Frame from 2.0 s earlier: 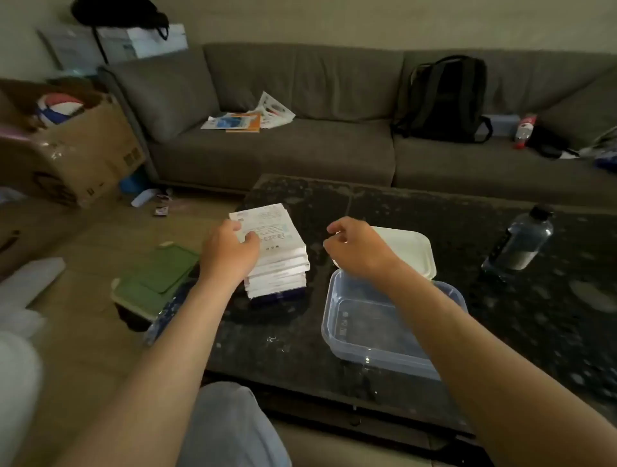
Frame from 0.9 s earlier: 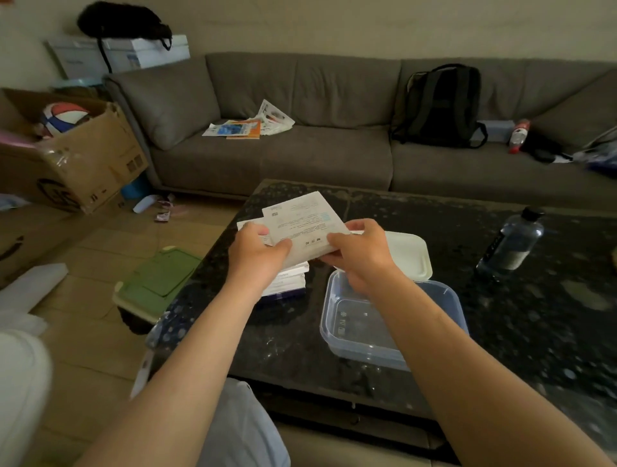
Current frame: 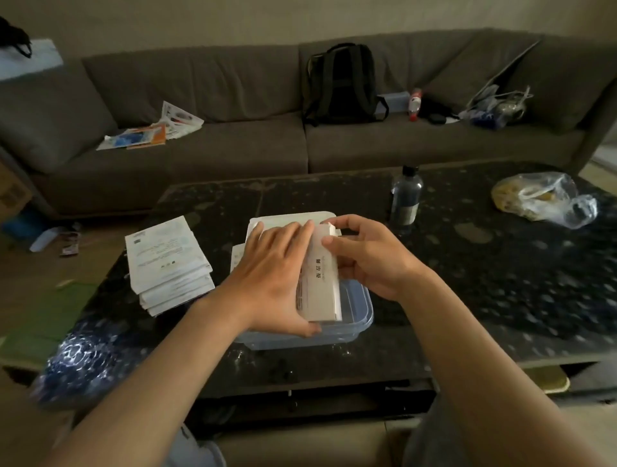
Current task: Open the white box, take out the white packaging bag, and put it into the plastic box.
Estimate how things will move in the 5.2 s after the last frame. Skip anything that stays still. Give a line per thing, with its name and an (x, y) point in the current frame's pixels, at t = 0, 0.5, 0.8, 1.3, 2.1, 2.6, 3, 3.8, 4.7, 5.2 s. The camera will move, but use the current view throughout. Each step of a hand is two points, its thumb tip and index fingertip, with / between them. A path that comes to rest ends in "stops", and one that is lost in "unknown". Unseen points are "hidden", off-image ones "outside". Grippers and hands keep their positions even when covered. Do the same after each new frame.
white printed cardboard box: (287, 274) (267, 278) (264, 285) (264, 285) (268, 285) (265, 279) (263, 279) (268, 280) (272, 283) (273, 282)
left hand: (324, 325)/(314, 217) (316, 313)/(289, 233) (320, 321)/(286, 241) (321, 313)/(289, 247) (321, 315)/(294, 249) (317, 308)/(286, 242) (315, 307)/(283, 241) (314, 314)/(290, 243) (316, 320)/(297, 245) (314, 320)/(296, 243)
right hand: (323, 241)/(321, 229) (290, 275)/(306, 234) (293, 273)/(305, 240) (304, 277)/(305, 273) (308, 276)/(307, 276) (328, 254)/(322, 263) (337, 248)/(331, 258) (315, 271)/(320, 264) (318, 285)/(317, 258) (321, 294)/(314, 257)

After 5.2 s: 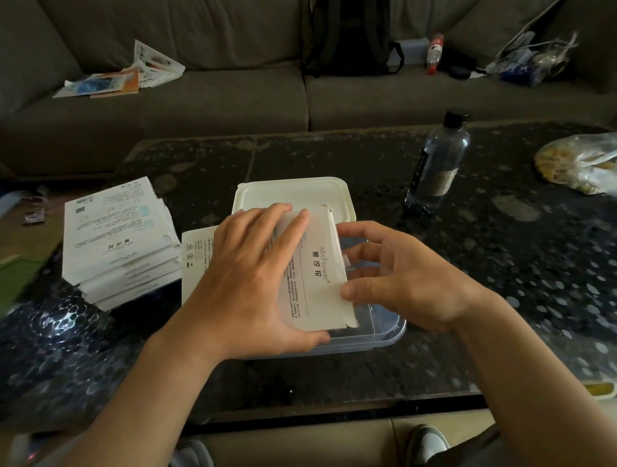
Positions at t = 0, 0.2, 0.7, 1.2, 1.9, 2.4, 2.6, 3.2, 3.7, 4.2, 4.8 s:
white printed cardboard box: (268, 275) (267, 276) (265, 271) (258, 267) (257, 268) (247, 270) (244, 271) (194, 268) (146, 274) (128, 278) (123, 271)
white sachet with teal label: hidden hidden hidden hidden hidden hidden hidden (282, 253) (267, 246) (276, 278) (254, 289)
left hand: (328, 333)/(302, 218) (329, 334)/(302, 217) (327, 330)/(297, 215) (325, 313)/(289, 212) (325, 314)/(297, 219) (312, 314)/(290, 222) (307, 318)/(288, 222) (268, 309)/(243, 218) (226, 311)/(189, 218) (206, 309)/(163, 217) (204, 305)/(154, 212)
right hand: (340, 296)/(328, 240) (341, 299)/(325, 250) (354, 274)/(342, 228) (344, 261)/(339, 260) (332, 265)/(322, 248) (308, 272)/(299, 254) (301, 270)/(298, 256) (309, 233)/(310, 228) (330, 223)/(306, 214) (312, 222)/(308, 214) (277, 265)/(281, 237)

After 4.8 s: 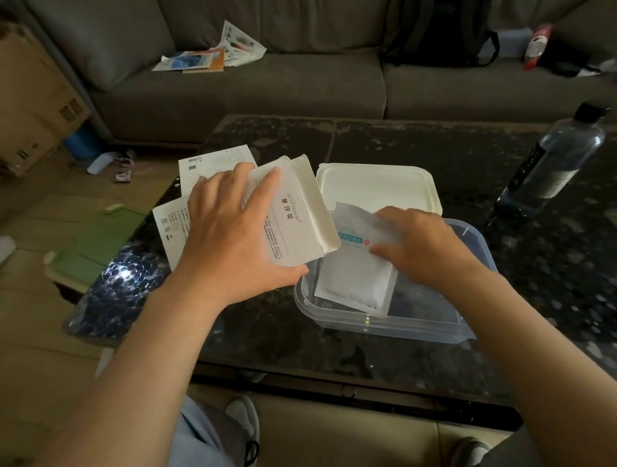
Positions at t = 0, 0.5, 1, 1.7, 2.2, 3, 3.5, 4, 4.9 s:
white printed cardboard box: (243, 223) (248, 226) (254, 229) (273, 239) (287, 239) (297, 238) (308, 241) (311, 237) (310, 231)
white sachet with teal label: (359, 260) (350, 280) (348, 283) (347, 284) (356, 287) (371, 295) stops
white sachet with teal label: hidden hidden hidden hidden hidden hidden hidden (399, 218) (471, 224)
left hand: (307, 267)/(273, 174) (310, 271)/(280, 178) (314, 276)/(285, 182) (327, 284)/(304, 191) (339, 287)/(318, 192) (352, 290)/(332, 192) (367, 292)/(355, 194) (370, 287)/(353, 193) (370, 283)/(352, 187)
right hand: (370, 243)/(374, 217) (356, 279)/(352, 228) (348, 309)/(330, 266) (344, 310)/(325, 267) (354, 316)/(334, 271) (403, 229)/(390, 230) (372, 234)/(366, 210) (366, 230)/(370, 218) (490, 203)/(481, 182)

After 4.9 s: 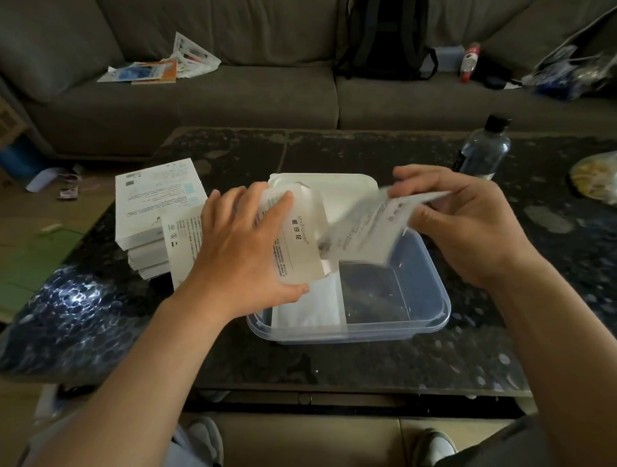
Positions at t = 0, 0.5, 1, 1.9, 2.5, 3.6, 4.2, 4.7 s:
white printed cardboard box: (246, 243) (248, 237) (247, 235) (254, 237) (253, 239) (263, 241) (271, 243) (260, 237)
white sachet with teal label: (374, 229) (381, 273) (373, 278) (366, 290) (366, 293) (369, 301) stops
left hand: (308, 289)/(286, 197) (311, 282)/(283, 193) (312, 281)/(285, 193) (316, 283)/(291, 195) (316, 286)/(292, 198) (322, 289)/(302, 199) (331, 286)/(314, 201) (320, 280)/(301, 194)
right hand: (400, 208)/(392, 189) (376, 241)/(381, 224) (373, 254)/(367, 209) (345, 321)/(332, 267) (354, 325)/(336, 271) (352, 219)/(346, 206) (329, 228)/(328, 211) (361, 183)/(366, 198)

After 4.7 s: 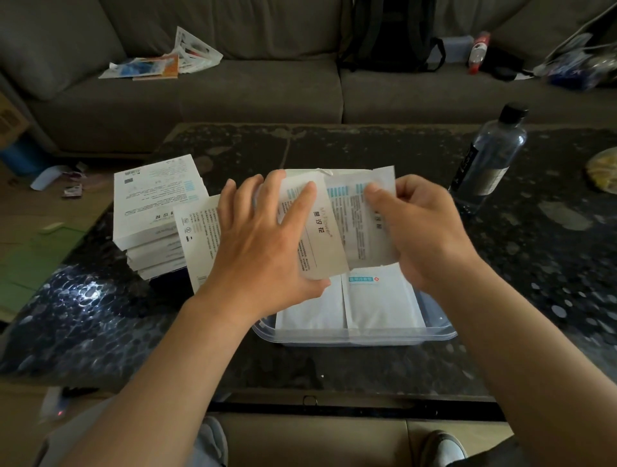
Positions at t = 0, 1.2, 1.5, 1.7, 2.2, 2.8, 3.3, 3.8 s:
white printed cardboard box: (262, 236) (234, 222) (226, 215) (230, 214) (234, 219) (235, 219) (240, 222) (244, 227)
white sachet with teal label: (355, 221) (381, 224) (370, 251) (325, 277) (311, 291) (308, 295) (306, 298) (310, 304)
left hand: (326, 281)/(305, 191) (307, 259)/(265, 171) (300, 249)/(250, 166) (303, 250)/(252, 167) (304, 253)/(257, 170) (307, 253)/(259, 170) (310, 255)/(264, 174) (314, 264)/(270, 179)
right hand: (369, 179)/(374, 195) (413, 175)/(420, 169) (390, 203)/(396, 197) (350, 229)/(354, 227) (338, 280)/(354, 252) (323, 322)/(309, 268) (316, 325)/(303, 272) (326, 289)/(320, 258)

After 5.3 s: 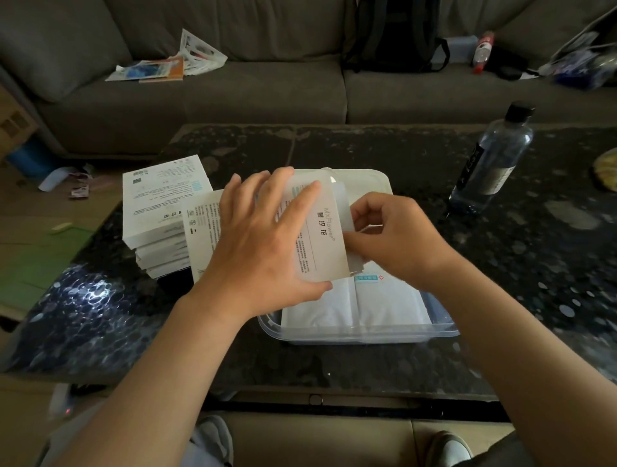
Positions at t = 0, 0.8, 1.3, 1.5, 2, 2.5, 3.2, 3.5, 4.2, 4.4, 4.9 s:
white printed cardboard box: (267, 235) (265, 229) (267, 234) (259, 231) (261, 229) (261, 231) (265, 234) (266, 238) (501, 233) (561, 247) (559, 280)
white sachet with teal label: (349, 223) (366, 205) (443, 196) (403, 219) (385, 277) (379, 293) (379, 289) (381, 290) (492, 330) stops
left hand: (331, 282)/(309, 190) (334, 276)/(305, 182) (332, 277)/(305, 185) (329, 277)/(297, 185) (325, 276)/(294, 184) (326, 276)/(296, 185) (328, 283)/(302, 191) (331, 288)/(307, 194) (542, 321)/(601, 194) (574, 314)/outside (538, 307)/(543, 293)
right hand: (334, 235)/(344, 223) (391, 191)/(381, 187) (441, 150)/(436, 145) (427, 163)/(427, 161) (377, 224)/(376, 226) (356, 299)/(343, 261) (369, 324)/(350, 273) (372, 321)/(352, 270) (583, 234)/(583, 232) outside (596, 301)/(614, 313)

